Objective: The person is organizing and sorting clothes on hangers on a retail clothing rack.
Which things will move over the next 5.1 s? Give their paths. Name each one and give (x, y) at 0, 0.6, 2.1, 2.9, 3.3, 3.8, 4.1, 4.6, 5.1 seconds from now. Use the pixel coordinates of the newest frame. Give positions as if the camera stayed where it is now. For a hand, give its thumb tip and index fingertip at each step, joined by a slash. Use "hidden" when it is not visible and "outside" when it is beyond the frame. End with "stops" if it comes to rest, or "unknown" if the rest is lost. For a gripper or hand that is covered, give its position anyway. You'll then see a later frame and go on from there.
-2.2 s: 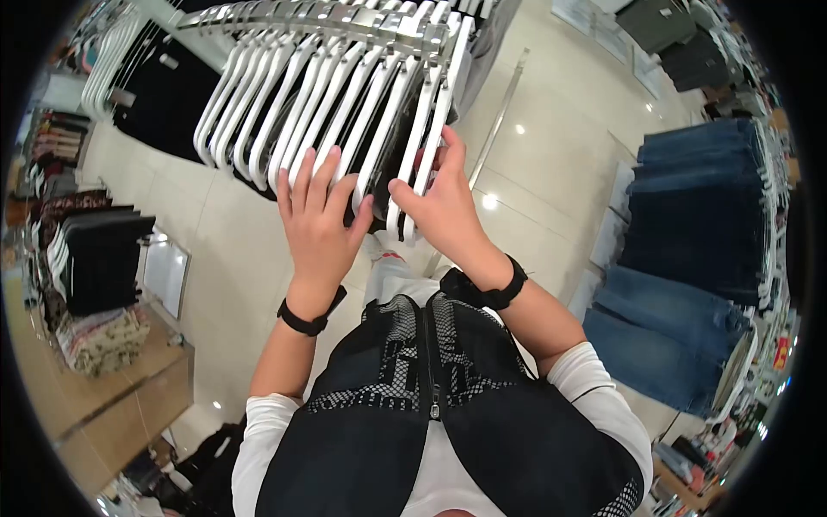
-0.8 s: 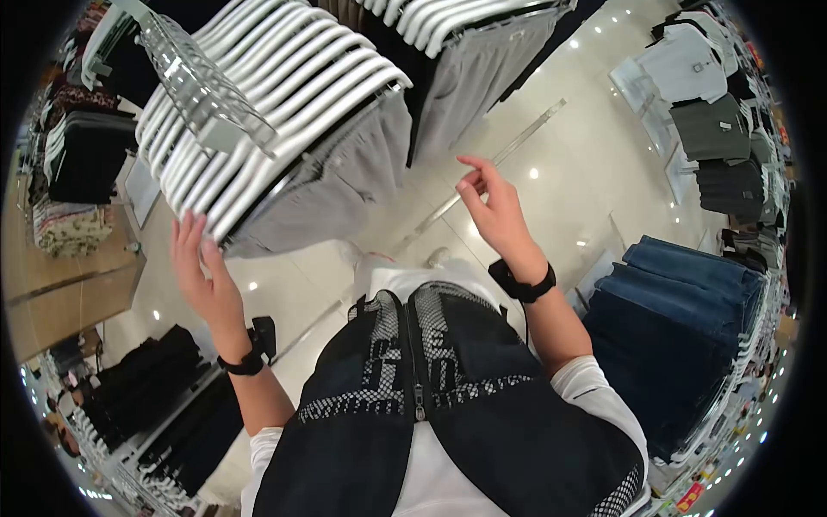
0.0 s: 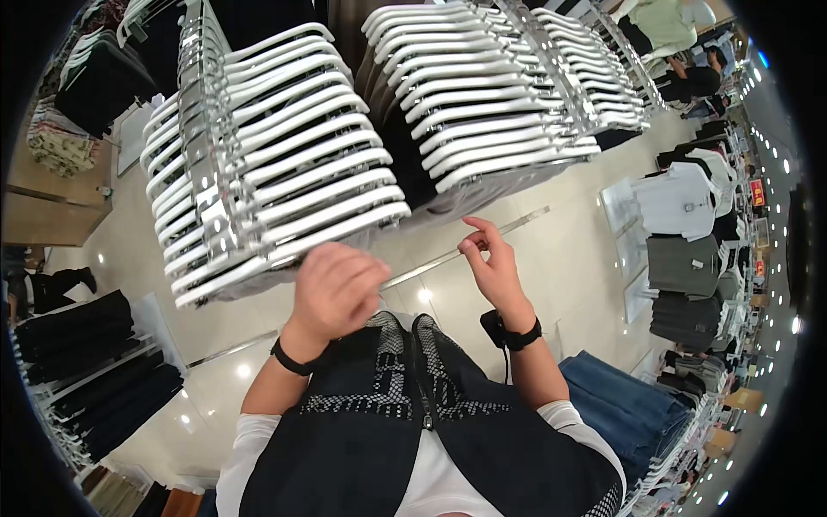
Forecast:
left hand: (367, 283)/(380, 272) (415, 193)/(376, 143) (393, 244)/(353, 204) (138, 266)/(155, 231) (138, 262)/(154, 235) (147, 225)/(151, 208) (156, 237)/(158, 226) (152, 230)/(150, 209) (146, 240)/(151, 215)
right hand: (464, 243)/(464, 220) (519, 170)/(516, 148) (429, 214)/(408, 146) (369, 127)/(364, 105) (365, 135)/(361, 115) (367, 130)/(361, 109) (366, 128)/(360, 107) (357, 134)/(356, 107) (368, 124)/(362, 107)

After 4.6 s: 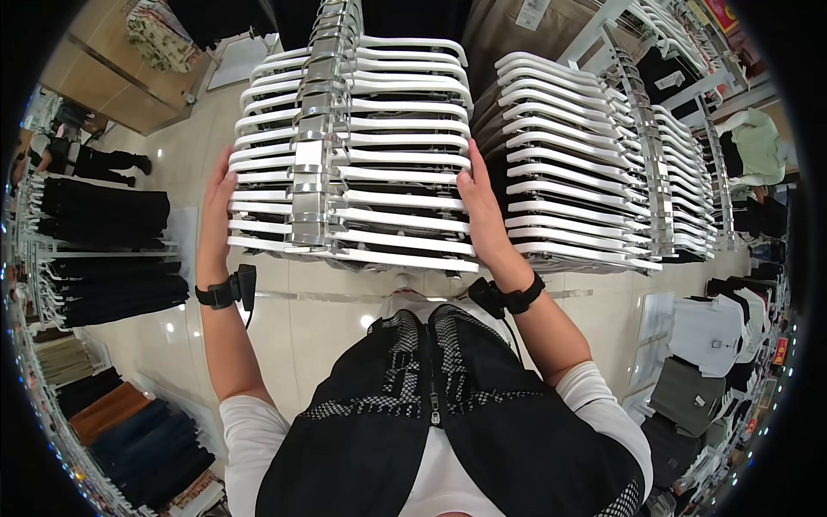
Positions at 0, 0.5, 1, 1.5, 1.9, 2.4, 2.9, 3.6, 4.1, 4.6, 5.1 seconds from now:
gray trousers on white clip hanger: (353, 261) (353, 261) (353, 261) (353, 261) (353, 261) (353, 261) (353, 261) (353, 261) (328, 267) (450, 324) (536, 434)
left hand: (229, 171)/(233, 149) (220, 179)/(232, 155) (278, 231)/(275, 193) (348, 329)/(335, 314) (462, 268)/(457, 221) (471, 253)/(450, 216) (474, 287)/(453, 251) (290, 298)/(256, 275) (280, 258)/(276, 246) (315, 284)/(322, 272) unknown
right hand: (461, 173)/(467, 143) (475, 169)/(472, 145) (442, 252)/(454, 194) (463, 287)/(464, 237) (493, 300)/(482, 268) (524, 320)/(505, 300) (533, 307)/(514, 293) (445, 282)/(433, 271) (409, 270)/(411, 268) (570, 349)/(600, 363) (724, 336)/(745, 341)

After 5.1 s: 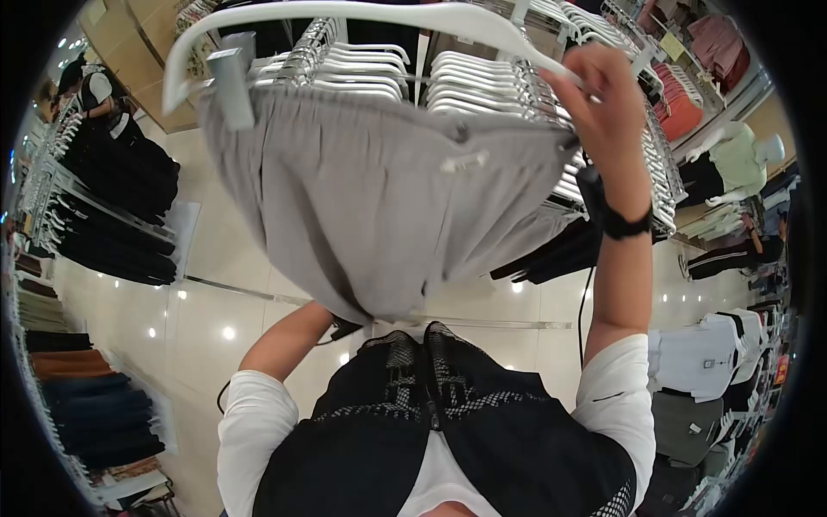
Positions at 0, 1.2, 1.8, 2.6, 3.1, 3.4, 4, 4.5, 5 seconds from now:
gray trousers on white clip hanger: (381, 194) (286, 319) (256, 325) (282, 239) (331, 235) (335, 227) (321, 197) (312, 188) (324, 193)
right hand: (539, 74)/(582, 77) (372, 340)/(412, 345) (303, 366)/(316, 371) (389, 183)/(414, 197) (448, 186)/(460, 164) (440, 156)/(446, 139) (352, 148)/(342, 138) (332, 158)/(323, 146) (389, 194)/(397, 165)

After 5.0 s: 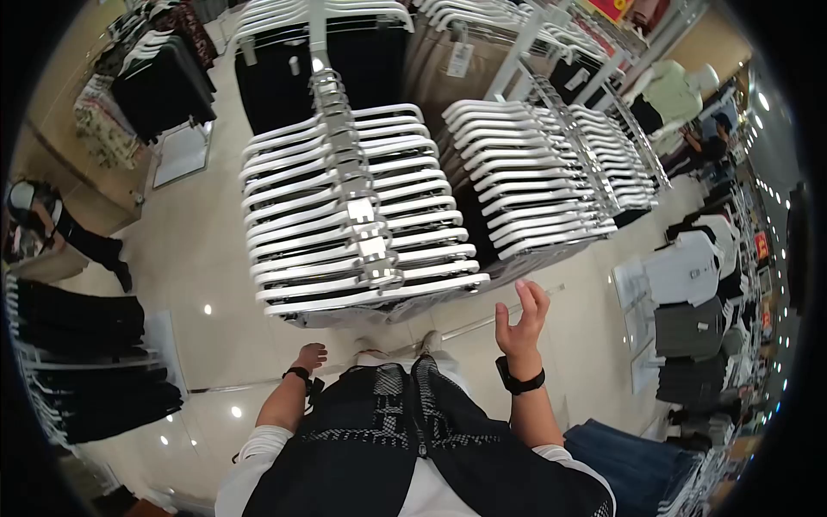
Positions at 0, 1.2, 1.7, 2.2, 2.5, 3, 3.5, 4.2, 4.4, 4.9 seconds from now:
light gray trousers on white hanger: (543, 258) (543, 258) (543, 258) (543, 258) (548, 274) (548, 269) (572, 256) (591, 271) (574, 273) (562, 255)
left hand: (319, 345)/(325, 346) (435, 317)/(443, 319) (430, 325)/(434, 332) (439, 292)/(438, 298) (417, 316)/(412, 324) (443, 318)/(434, 322) (470, 323)/(457, 327) (479, 358)/(474, 358) (468, 362)/(462, 359) (445, 356)/(446, 352)
right hand: (498, 302)/(514, 281) (604, 306)/(617, 284) (606, 286)/(609, 296) (606, 245)/(607, 246) (609, 227)/(609, 229) (611, 230)/(602, 219) (611, 245)/(605, 229) (615, 250)/(613, 234) (626, 242)/(634, 220) (601, 236)/(611, 208)

